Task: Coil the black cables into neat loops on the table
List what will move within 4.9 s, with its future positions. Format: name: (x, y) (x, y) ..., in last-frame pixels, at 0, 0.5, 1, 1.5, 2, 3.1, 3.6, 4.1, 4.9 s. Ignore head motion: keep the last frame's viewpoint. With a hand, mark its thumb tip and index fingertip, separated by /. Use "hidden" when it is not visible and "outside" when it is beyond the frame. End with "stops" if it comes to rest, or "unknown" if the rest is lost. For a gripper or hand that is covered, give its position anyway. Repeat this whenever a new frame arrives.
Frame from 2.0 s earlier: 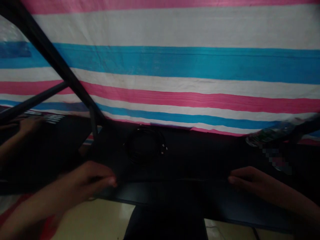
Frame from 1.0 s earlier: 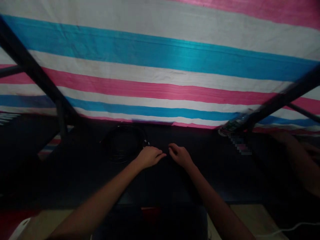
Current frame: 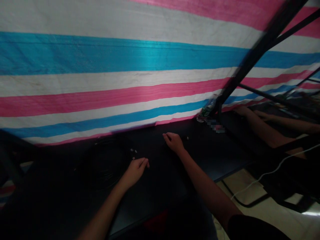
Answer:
black cable with silver plugs: (157, 145) (148, 157) (161, 143) (178, 143) (181, 145) (179, 154) (183, 150) (167, 145) (199, 149)
left hand: (147, 159)/(147, 168) (148, 160)/(149, 167) (148, 159)/(149, 167) (148, 159)/(150, 165) (146, 158)/(147, 165) (100, 236)/outside (108, 180)/(102, 191) (150, 167)/(147, 176) (155, 156)/(156, 163)
right hand: (164, 135)/(166, 140) (147, 153)/(149, 154) (174, 129)/(174, 132) (146, 151)/(150, 153) (157, 140)/(159, 143) (141, 167)/(145, 169) (155, 144)/(158, 151) (181, 126)/(179, 131) (173, 129)/(172, 136)

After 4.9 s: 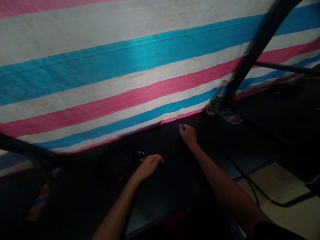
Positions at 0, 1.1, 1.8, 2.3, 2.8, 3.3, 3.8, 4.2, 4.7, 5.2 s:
black cable with silver plugs: (210, 146) (177, 142) (200, 138) (198, 140) (178, 134) (162, 129) (170, 121) (163, 137) (165, 142) (156, 153)
left hand: (162, 156)/(165, 164) (161, 155)/(164, 161) (161, 155)/(164, 160) (160, 153)/(163, 157) (160, 153)/(161, 159) (145, 145)/(149, 149) (147, 146)/(147, 155) (155, 155)/(159, 159) (165, 161)/(171, 159) (163, 156)/(161, 150)
right hand: (179, 126)/(179, 133) (186, 123)/(186, 129) (179, 127)/(181, 133) (158, 145)/(164, 149) (183, 124)/(186, 131) (168, 134)/(167, 130) (182, 125)/(181, 128) (163, 142)/(160, 140) (164, 139)/(164, 140) (161, 145)/(153, 141)

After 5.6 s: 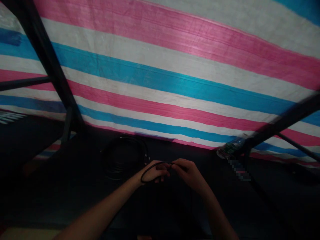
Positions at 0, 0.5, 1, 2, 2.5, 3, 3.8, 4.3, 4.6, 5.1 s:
black cable with silver plugs: (164, 165) (160, 163) (162, 161) (161, 156) (159, 195) (162, 171) (164, 171) (163, 170) stops
left hand: (168, 172)/(170, 168) (167, 165)/(166, 170) (162, 161)/(163, 165) (157, 151)/(151, 159) (165, 163)/(162, 172) (152, 145)/(147, 152) (158, 153)/(154, 161) (156, 151)/(158, 158) (158, 153)/(159, 159) (156, 152)/(159, 156)
right hand: (172, 165)/(170, 169) (165, 162)/(161, 159) (165, 162)/(159, 156) (173, 161)/(166, 163) (160, 174)/(159, 180) (174, 159)/(170, 161) (171, 160)/(165, 160) (169, 158)/(165, 158) (167, 161)/(167, 153) (172, 157)/(171, 152)

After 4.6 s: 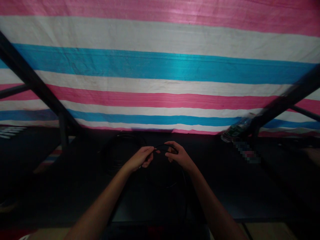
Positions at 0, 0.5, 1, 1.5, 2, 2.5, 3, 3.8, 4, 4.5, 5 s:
black cable with silver plugs: (162, 163) (163, 161) (160, 161) (158, 147) (160, 151) (160, 152) (161, 170) (159, 149) (154, 143) (164, 145) (165, 143)
left hand: (155, 147)/(158, 153) (153, 146)/(157, 149) (152, 143)/(151, 151) (139, 136)/(140, 143) (146, 139)/(151, 140) (146, 138)/(149, 140) (154, 146)/(157, 151) (144, 138)/(143, 148) (134, 135)/(136, 144) (150, 142)/(149, 151) (150, 143)/(150, 152)
right hand: (166, 154)/(165, 146) (171, 148)/(170, 144) (164, 154)/(162, 147) (166, 149)/(164, 144) (171, 145)/(173, 138) (170, 147)/(171, 139) (166, 152)/(164, 147) (169, 150)/(167, 140) (167, 159)/(162, 150) unknown

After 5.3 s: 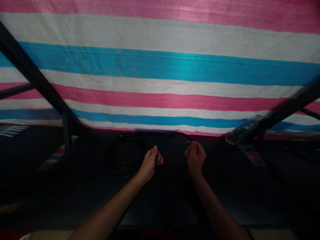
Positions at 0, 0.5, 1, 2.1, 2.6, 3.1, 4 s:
black cable with silver plugs: (173, 145) (163, 143) (156, 139) (162, 137) (165, 148) (166, 159) (163, 156)
left hand: (157, 146)/(159, 156) (147, 142)/(146, 151) (137, 142)/(139, 150) (153, 150)/(155, 158) (158, 147)/(150, 141) (156, 148)/(149, 135) (143, 142)/(141, 139)
right hand: (193, 142)/(189, 144) (181, 143)/(174, 140) (170, 168)/(158, 164) (179, 144)/(170, 150) (177, 145)/(176, 152) (174, 149)/(174, 153) (174, 154)/(170, 147)

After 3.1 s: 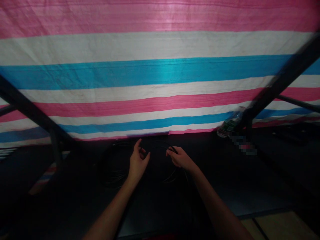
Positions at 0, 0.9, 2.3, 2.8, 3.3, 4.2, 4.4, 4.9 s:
black cable with silver plugs: (160, 162) (156, 160) (155, 187) (155, 185) (156, 185) (160, 187) (159, 187) (162, 176)
left hand: (149, 152)/(141, 140) (135, 148)/(133, 145) (159, 160)/(162, 160) (154, 155)/(156, 158) (155, 156)/(156, 161) (160, 164)/(163, 159) (160, 164)/(161, 161) (154, 159)/(152, 160)
right hand: (166, 150)/(167, 155) (167, 156)/(163, 149) (159, 160)/(156, 153) (161, 165)/(156, 154) (160, 164)/(156, 152) (159, 165)/(159, 158) (159, 164)/(159, 156) (162, 157)/(161, 159)

